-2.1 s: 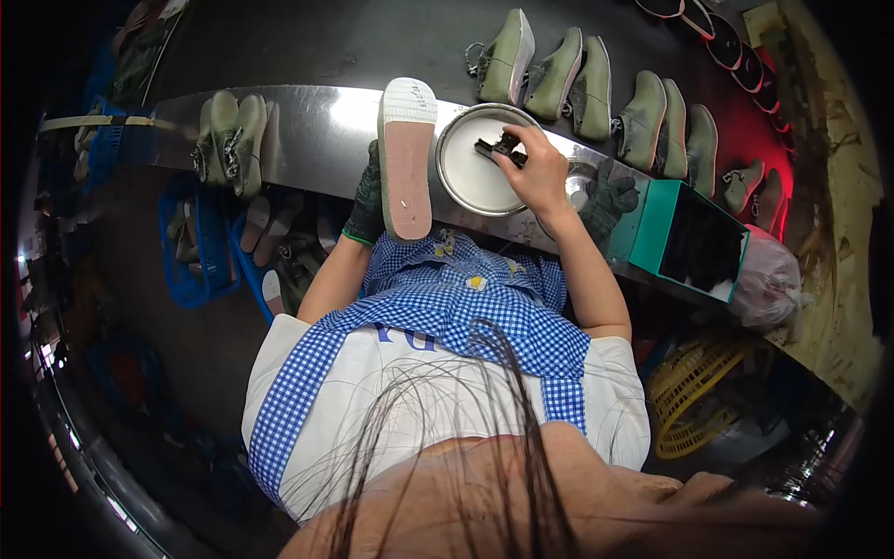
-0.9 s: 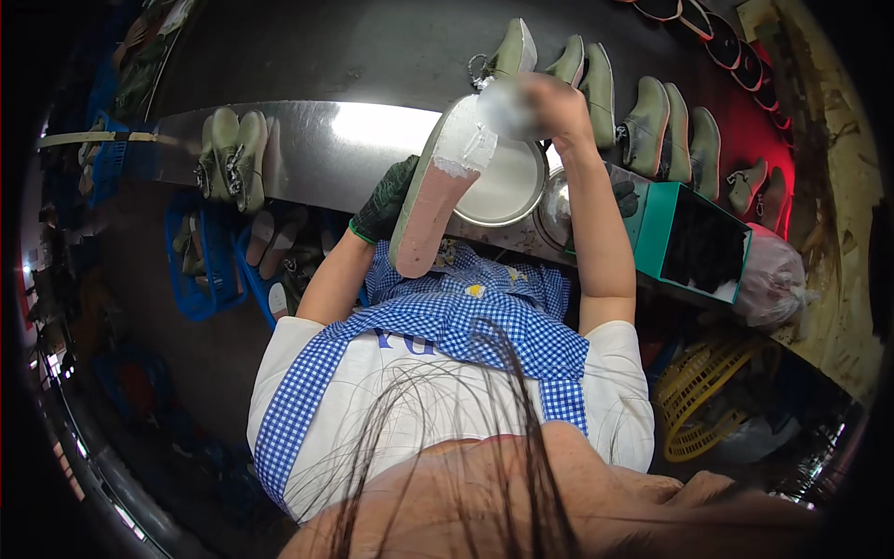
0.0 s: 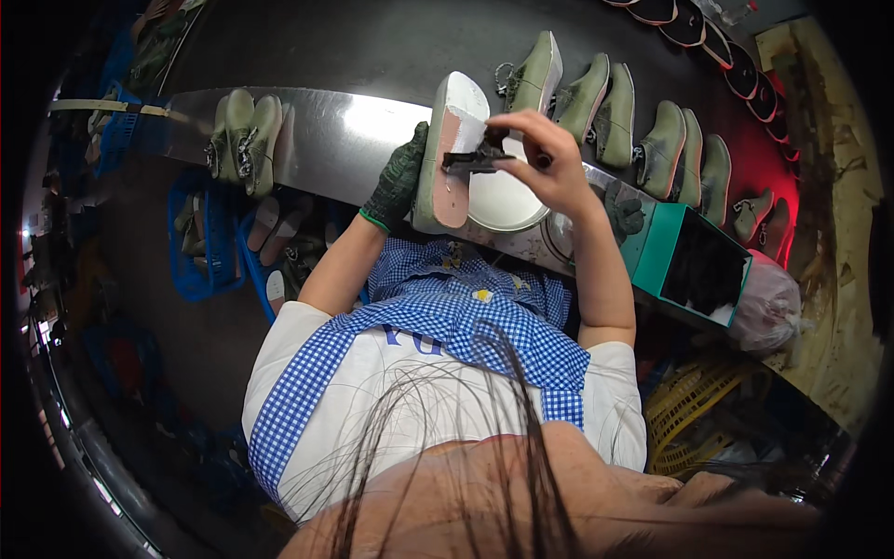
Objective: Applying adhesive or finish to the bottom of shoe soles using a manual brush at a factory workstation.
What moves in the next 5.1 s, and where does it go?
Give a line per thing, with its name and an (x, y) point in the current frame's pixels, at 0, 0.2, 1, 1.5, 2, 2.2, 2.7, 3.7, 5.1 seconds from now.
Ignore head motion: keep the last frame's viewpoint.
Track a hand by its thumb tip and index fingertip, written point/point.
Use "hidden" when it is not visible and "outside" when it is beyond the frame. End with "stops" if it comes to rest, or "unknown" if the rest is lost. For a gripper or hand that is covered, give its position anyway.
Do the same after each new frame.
black glue brush with metal clip: (482, 157) (497, 97) (479, 107) (578, 151) (576, 151) (603, 152) (640, 158) (585, 148) (499, 164)
olive green shoe: (450, 154) (460, 156) (442, 126) (484, 52) (497, 58) stops
olive green shoe: (261, 144) (261, 144) (261, 144) (261, 144) (261, 144) (261, 144) (264, 141) (263, 132) (332, 161)
left hand: (423, 130)/(450, 133) (436, 135)/(454, 137) (415, 106)/(442, 112) (465, 50)/(464, 44) (442, 64)/(438, 55) (377, 76)/(371, 64) (303, 121)/(298, 114) (268, 145)/(240, 139) (314, 146)/(313, 134)
right hand: (502, 145)/(495, 107) (511, 109)/(515, 73) (488, 120)/(495, 86) (597, 143)/(600, 139) (603, 151)/(602, 154) (623, 157)/(621, 162) (642, 154)/(639, 159) (611, 143)/(606, 148) (498, 171)/(503, 145)

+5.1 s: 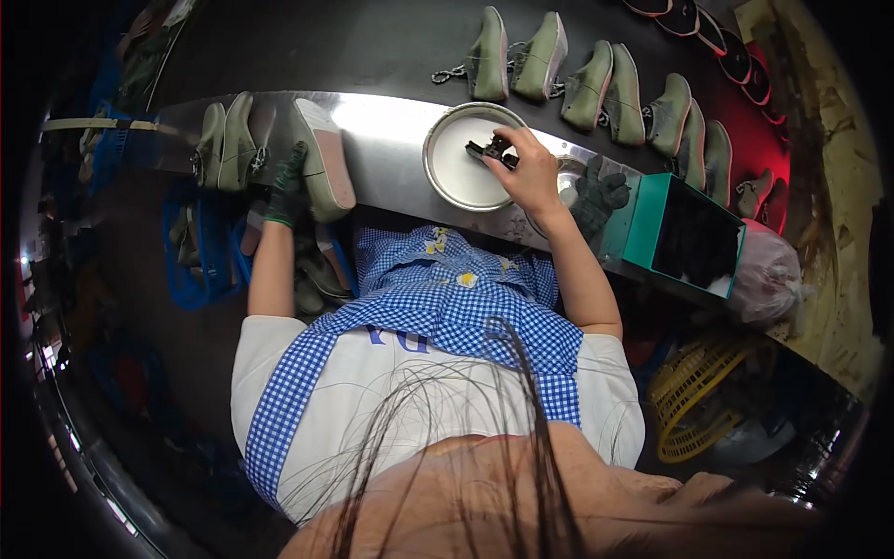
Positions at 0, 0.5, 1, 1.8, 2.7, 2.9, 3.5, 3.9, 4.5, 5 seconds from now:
black glue brush with metal clip: (493, 151) (504, 143) (457, 81) (485, 78) (459, 93) (435, 122) (446, 103) (440, 109) (425, 155) (428, 135)
olive green shoe: (323, 159) (369, 160) (400, 156) (420, 152) (366, 104) (357, 107) (352, 107) (352, 118) (339, 101) (339, 92)
left hand: (304, 146)/(301, 134) (357, 135)/(403, 131) (404, 123)/(443, 127) (406, 136)/(433, 139) (383, 103)/(417, 99) (379, 99)/(412, 93) (393, 108)/(412, 93) (391, 107)/(418, 106) (379, 103)/(394, 96) (368, 90)/(394, 89)
right hand: (492, 158)/(497, 131) (509, 146)/(513, 118) (478, 96)/(479, 59) (500, 61)/(499, 62) (466, 106)/(475, 72) (455, 119)/(457, 84) (462, 109)/(464, 70) (456, 105)/(450, 68) (443, 162)/(434, 122) (445, 139)/(443, 99)

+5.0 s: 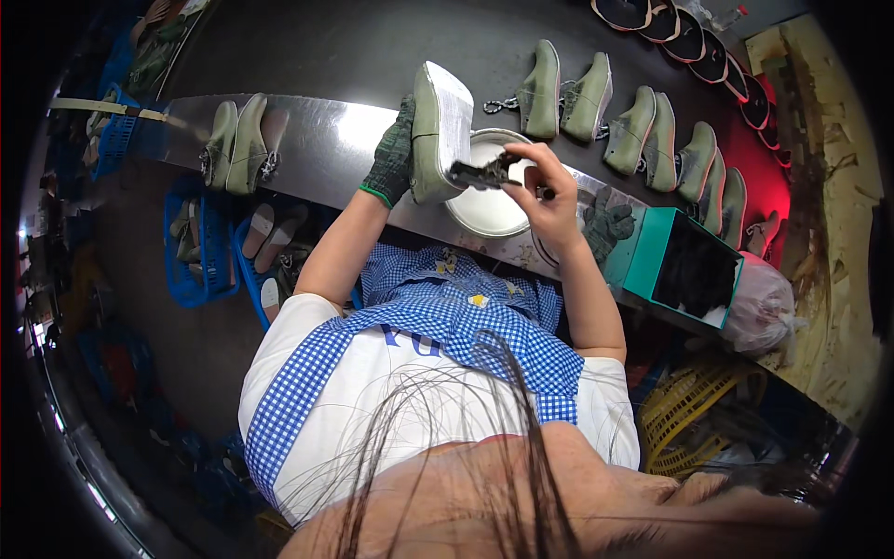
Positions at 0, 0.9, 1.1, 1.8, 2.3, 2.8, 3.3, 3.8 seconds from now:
black glue brush with metal clip: (487, 173) (550, 148) (557, 151) (535, 160) (522, 163) (455, 94) (462, 117) (485, 165)
olive green shoe: (440, 133) (489, 64) (496, 79) (479, 71) stops
olive green shoe: (247, 144) (247, 144) (247, 144) (266, 141) (299, 141) (406, 163) (420, 177) (378, 174)
left hand: (411, 108)/(435, 109) (482, 51)/(478, 58) (482, 72)/(470, 64) (278, 141)/(272, 140) (306, 153)/(291, 139) (383, 146)/(413, 147) (403, 166)/(428, 167) (359, 166)/(385, 163)
right hand: (503, 178)/(508, 138) (552, 168)/(567, 138) (555, 166)/(572, 136) (545, 173)/(557, 145) (529, 177)/(542, 148) (481, 98)/(493, 66) (482, 119)/(494, 86) (485, 173)/(495, 147)

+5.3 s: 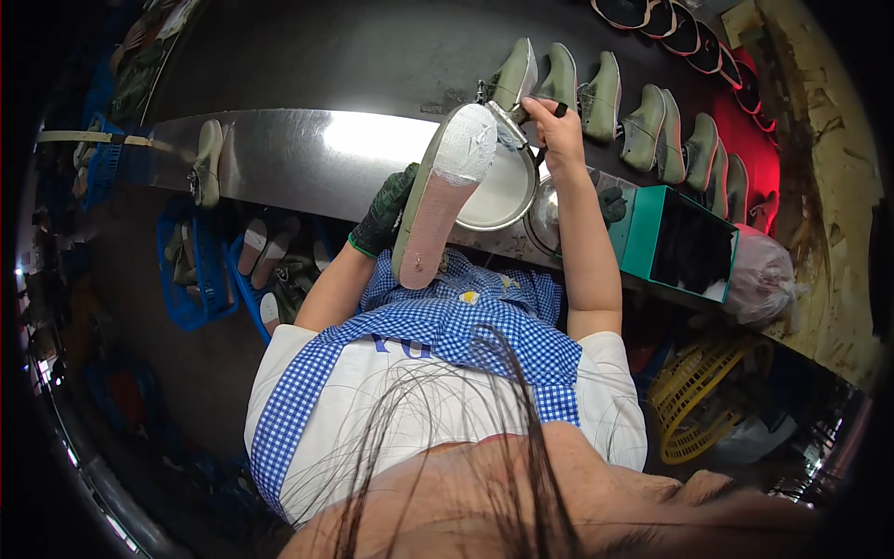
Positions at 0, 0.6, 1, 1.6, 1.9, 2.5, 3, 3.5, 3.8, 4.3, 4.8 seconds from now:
black glue brush with metal clip: (514, 122) (470, 127) (475, 109) (439, 139) (440, 177) (443, 144) (518, 148) (509, 159) (494, 161) (484, 182) (459, 119)
olive green shoe: (444, 196) (428, 169) (423, 162) (420, 152) (402, 135) (411, 115) (465, 66) (487, 70) stops
olive green shoe: (207, 164) (207, 164) (207, 164) (207, 164) (207, 164) (207, 164) (207, 164) (202, 154) (208, 162) (284, 199) (415, 201)
left hand: (430, 196)/(441, 177) (420, 173)/(423, 140) (416, 153)/(426, 133) (398, 136)/(424, 134) (388, 133)/(403, 120) (418, 125)/(418, 106) (454, 52)/(459, 60) (214, 153)/(211, 158) (221, 171)/(204, 179) (271, 192)/(262, 214) (371, 173)/(399, 167)
right hand: (526, 100)/(523, 101) (478, 153)/(491, 116) (483, 120)/(493, 86) (452, 158)/(451, 117) (462, 195)/(457, 152) (460, 164)/(459, 127) (528, 166)/(537, 131) (529, 175)/(534, 144) (500, 175)/(512, 145) (484, 192)/(494, 164) (485, 118)/(495, 84)

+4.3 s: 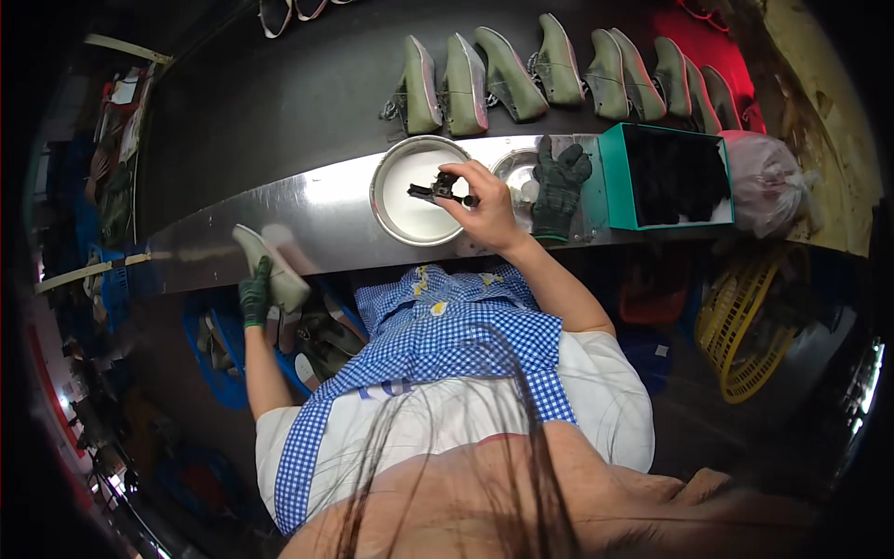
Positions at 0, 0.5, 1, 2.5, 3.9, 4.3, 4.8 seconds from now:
black glue brush with metal clip: (439, 190) (371, 142) (374, 143) (391, 132) (363, 192) (348, 157) (368, 203)
olive green shoe: (271, 268) (340, 243) (343, 240) (356, 236) (314, 213) (329, 204) (312, 192)
left hand: (266, 264)/(266, 285) (334, 220)/(362, 204) (347, 214)/(377, 200) (360, 217)/(385, 203) (320, 191)/(353, 174) (328, 187)/(354, 175) (311, 177)/(337, 162)
right hand: (444, 200)/(441, 169) (393, 131)/(391, 94) (394, 136)/(397, 102) (393, 105)/(397, 95) (378, 170)/(359, 135) (368, 168)/(346, 138) (383, 198)/(365, 159)

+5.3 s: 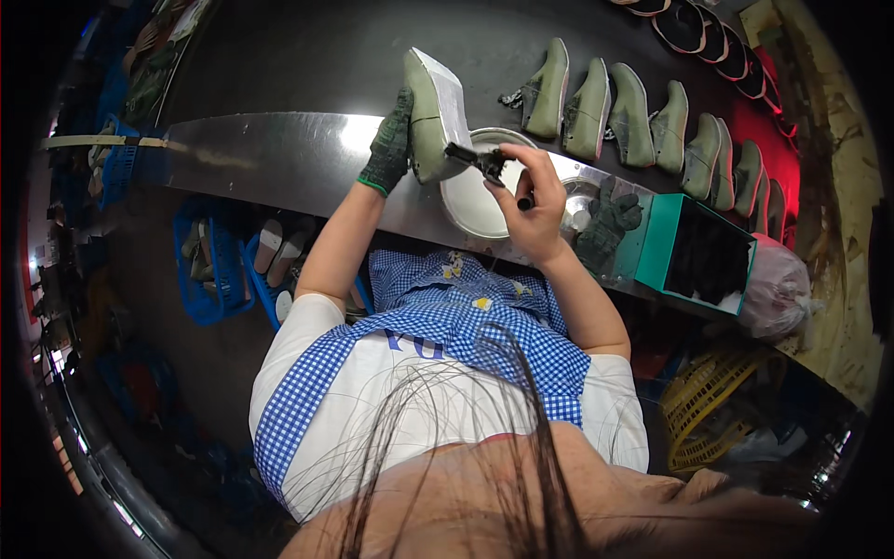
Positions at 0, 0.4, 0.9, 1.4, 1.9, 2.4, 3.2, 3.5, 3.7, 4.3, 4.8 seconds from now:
black glue brush with metal clip: (481, 161) (543, 178) (572, 177) (559, 168) (547, 171) (553, 170) (561, 168) (565, 173) (562, 176) (558, 185) (529, 172)
olive green shoe: (436, 116) (497, 76) (524, 87) stops
olive green shoe: hidden hidden hidden (362, 273) (373, 266) (344, 283) (307, 133) stops
olive green shoe: (268, 246) (268, 246) (268, 246) (268, 246) (268, 246) (268, 246) (268, 246) (268, 246) (260, 259) (268, 270) (240, 253)
left hand: (407, 95)/(426, 100) (485, 56)/(482, 63) (327, 156)/(323, 142) (345, 283)/(336, 279) (373, 263)/(362, 267) (349, 288)/(363, 289) (275, 219)/(260, 221) (289, 228)/(285, 228) (284, 229)/(275, 224) (277, 249)/(268, 245) (277, 249)/(280, 237)
right hand: (494, 182)/(505, 142) (549, 196)/(565, 164) (596, 177)/(604, 158) (582, 160)/(586, 138) (569, 165)/(571, 141) unknown

